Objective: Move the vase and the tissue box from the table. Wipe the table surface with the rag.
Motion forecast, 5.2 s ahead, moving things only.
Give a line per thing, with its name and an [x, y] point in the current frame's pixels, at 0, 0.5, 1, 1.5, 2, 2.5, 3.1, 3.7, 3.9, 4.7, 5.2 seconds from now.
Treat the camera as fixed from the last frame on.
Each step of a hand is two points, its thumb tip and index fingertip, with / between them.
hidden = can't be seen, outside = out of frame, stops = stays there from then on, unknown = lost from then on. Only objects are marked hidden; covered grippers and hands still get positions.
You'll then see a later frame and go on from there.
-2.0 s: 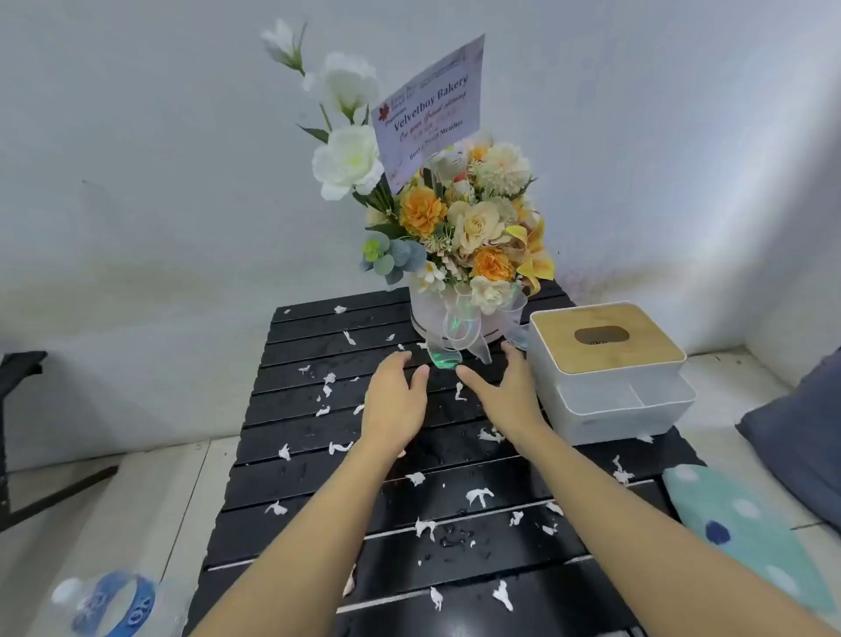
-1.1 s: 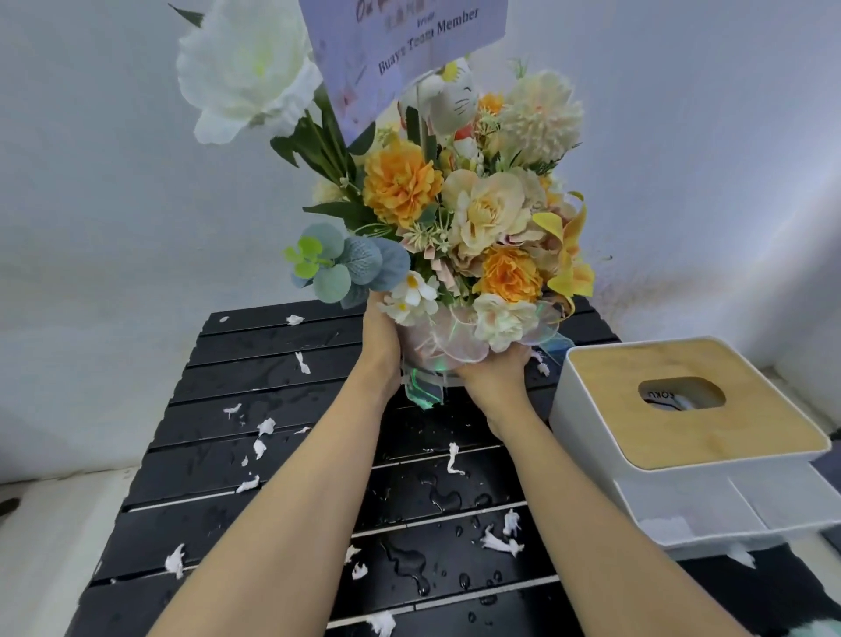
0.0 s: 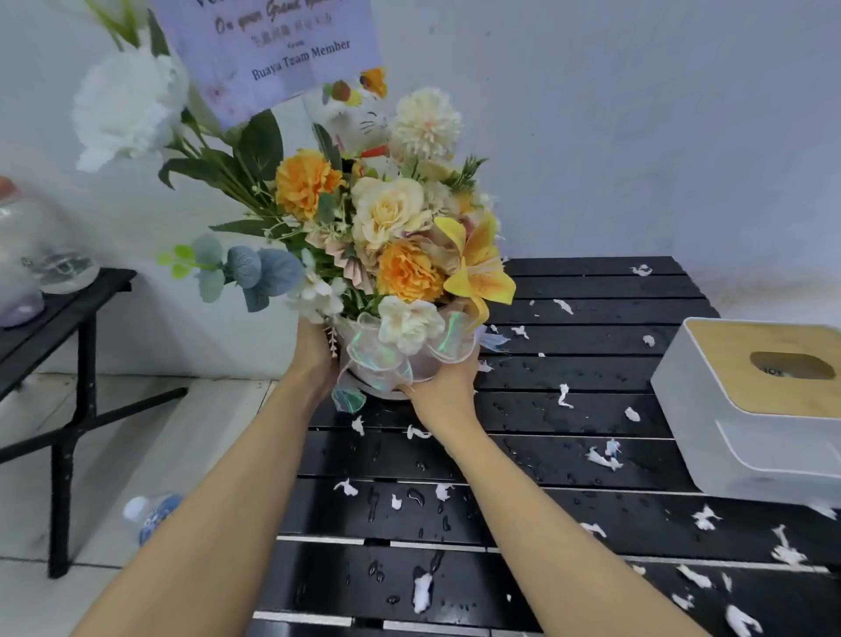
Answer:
white tissue box with wooden lid: [760, 407] [760, 407] [760, 407] [783, 406] [557, 425] [378, 477] [356, 473] [356, 473] [356, 473] hidden hidden
teal polka-dot rag: outside outside outside outside outside outside outside outside [840, 580] [596, 230] [615, 268]
left hand: [323, 286]/[358, 295] [324, 355]/[355, 363] [640, 435]/[631, 434] [758, 390]/[748, 394] [525, 419]/[511, 410] [315, 480]/[330, 479] [510, 563]/[486, 514] outside outside [620, 237]/[617, 236] [637, 270]/[632, 269]
right hand: [382, 368]/[436, 320] [428, 442]/[462, 378] [836, 459]/outside outside [684, 460]/[683, 396] [441, 531]/[459, 453] outside/[788, 612] outside outside [748, 336]/[727, 321] [746, 334]/[726, 316]

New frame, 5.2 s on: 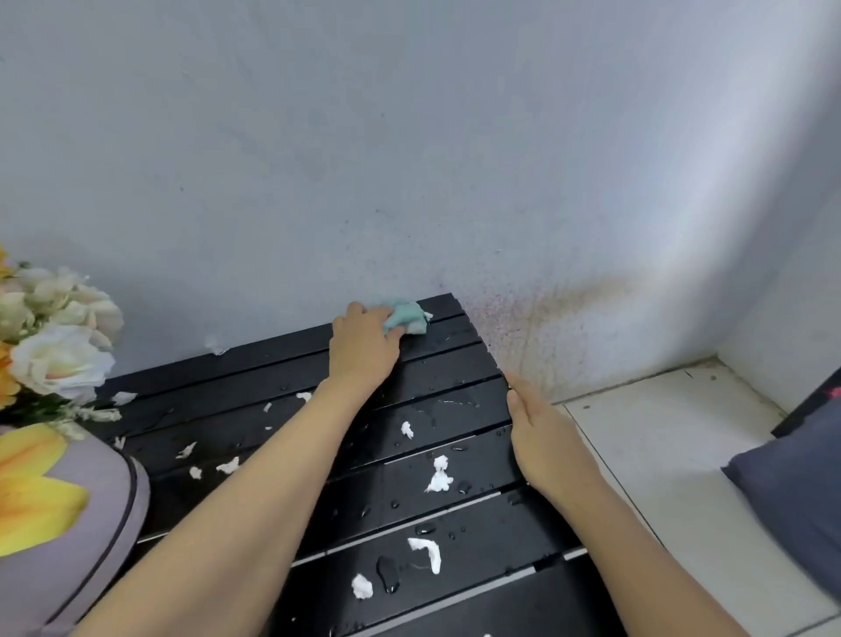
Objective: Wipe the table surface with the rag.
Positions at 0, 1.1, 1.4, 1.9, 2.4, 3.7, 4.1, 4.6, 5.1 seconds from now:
teal polka-dot rag: [405, 317] [433, 332] [422, 310] [464, 330] [430, 340] [459, 351] [432, 318] [393, 327] [411, 320]
left hand: [400, 325]/[401, 323] [435, 338]/[418, 352] [420, 315]/[414, 306] [459, 339]/[461, 329] [430, 347]/[441, 338] [448, 362]/[444, 338] [422, 328]/[413, 315] [386, 334]/[377, 324] [400, 326]/[388, 315]

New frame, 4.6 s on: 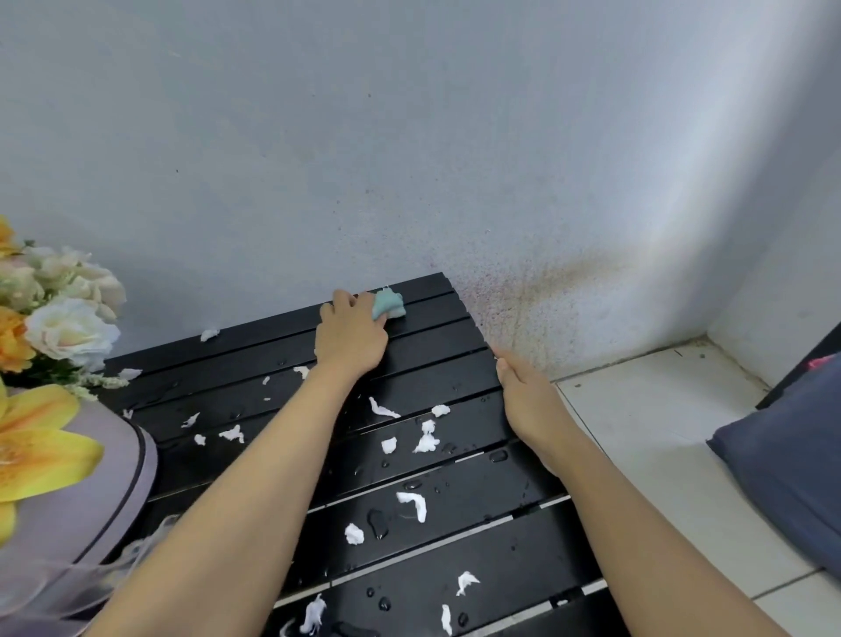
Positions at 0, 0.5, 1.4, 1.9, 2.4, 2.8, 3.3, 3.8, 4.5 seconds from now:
teal polka-dot rag: [386, 305] [403, 298] [472, 371] [413, 350] [435, 361] [453, 349] [461, 380] [488, 454] [505, 470]
left hand: [379, 312]/[371, 303] [393, 304]/[382, 294] [468, 380]/[472, 356] [402, 364]/[397, 345] [425, 379]/[420, 360] [437, 358]/[441, 339] [441, 383]/[451, 357] [459, 462]/[484, 425] [492, 495]/[491, 446]
right hand: [504, 356]/[482, 339] [506, 356]/[483, 340] [504, 363]/[480, 349] [543, 439]/[522, 398] [546, 436]/[523, 398] [545, 435]/[524, 398] [543, 433]/[522, 395] [543, 436]/[522, 395] [585, 528]/[562, 472]

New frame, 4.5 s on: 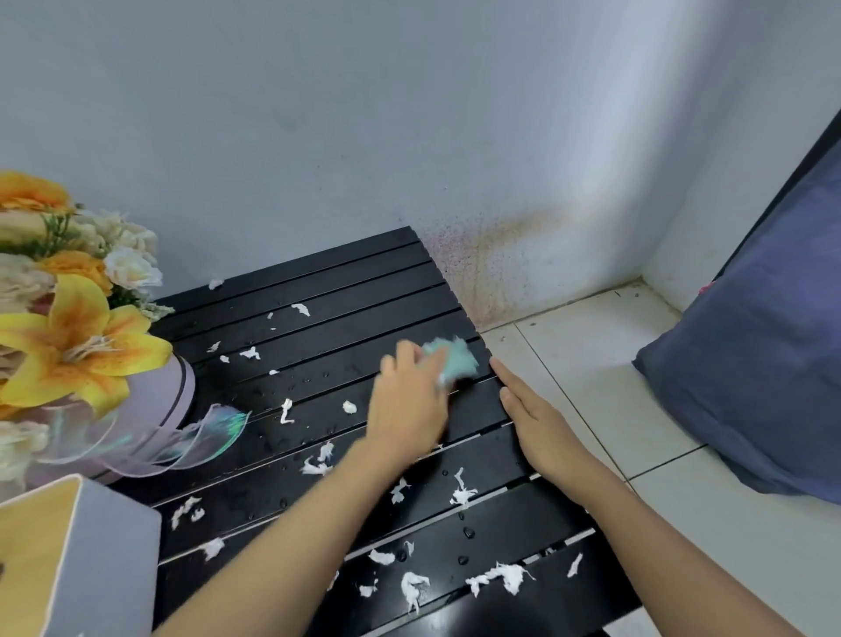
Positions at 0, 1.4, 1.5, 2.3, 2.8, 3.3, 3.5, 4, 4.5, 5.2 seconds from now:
teal polka-dot rag: [452, 360] [405, 382] [419, 409] [479, 540] [533, 569] [530, 590] [503, 510] [514, 505] [531, 527] outside
left hand: [442, 375]/[443, 346] [402, 393]/[407, 397] [411, 423]/[408, 412] [473, 562]/[481, 556] [526, 582]/[526, 601] [529, 605]/[538, 634] [497, 522]/[497, 528] [499, 524]/[495, 500] [509, 556]/[512, 505] outside/[589, 617]
right hand: [502, 388]/[490, 358] [541, 448]/[523, 410] [554, 476]/[538, 433] [574, 514]/[550, 468] [570, 509]/[560, 464] stops

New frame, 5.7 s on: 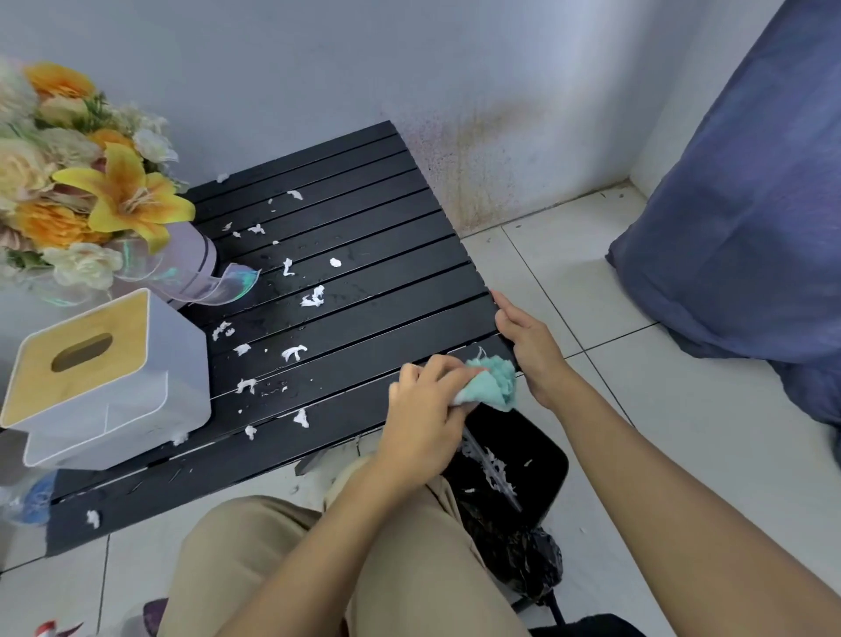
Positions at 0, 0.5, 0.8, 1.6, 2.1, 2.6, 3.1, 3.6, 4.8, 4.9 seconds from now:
teal polka-dot rag: [488, 384] [414, 393] [416, 373] [311, 251] [264, 169] [269, 162] [256, 150] [292, 170] [328, 216] [288, 168]
left hand: [470, 392]/[485, 369] [411, 368]/[436, 368] [416, 342]/[440, 344] [294, 222]/[307, 234] [242, 117]/[238, 123] [263, 160]/[255, 166] [251, 155]/[254, 157] [277, 180]/[287, 175] [306, 225]/[319, 203] [272, 182]/[275, 164]
right hand: [495, 315]/[487, 293] [498, 319]/[501, 298] [442, 309]/[424, 330] [376, 202]/[377, 211] [372, 201]/[380, 184] [370, 200]/[378, 182] [369, 198]/[376, 181] [369, 200]/[378, 183] [391, 208]/[401, 185] [401, 221]/[418, 199]

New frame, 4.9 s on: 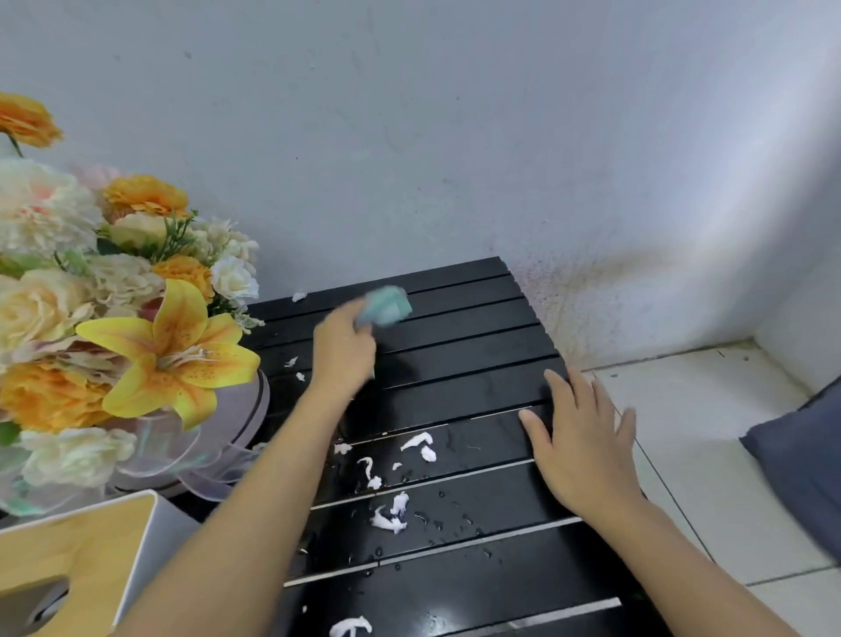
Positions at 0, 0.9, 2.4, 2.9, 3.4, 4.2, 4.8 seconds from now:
teal polka-dot rag: [384, 309] [455, 349] [376, 352] [355, 383] [360, 383] [410, 387] [378, 424]
left hand: [361, 324]/[369, 301] [432, 368]/[449, 338] [371, 371]/[357, 347] [344, 403]/[348, 384] [350, 401]/[347, 385] [408, 385]/[422, 376] [382, 414]/[396, 400]
right hand: [530, 407]/[550, 373] [530, 418]/[553, 389] [533, 412]/[567, 381] stops

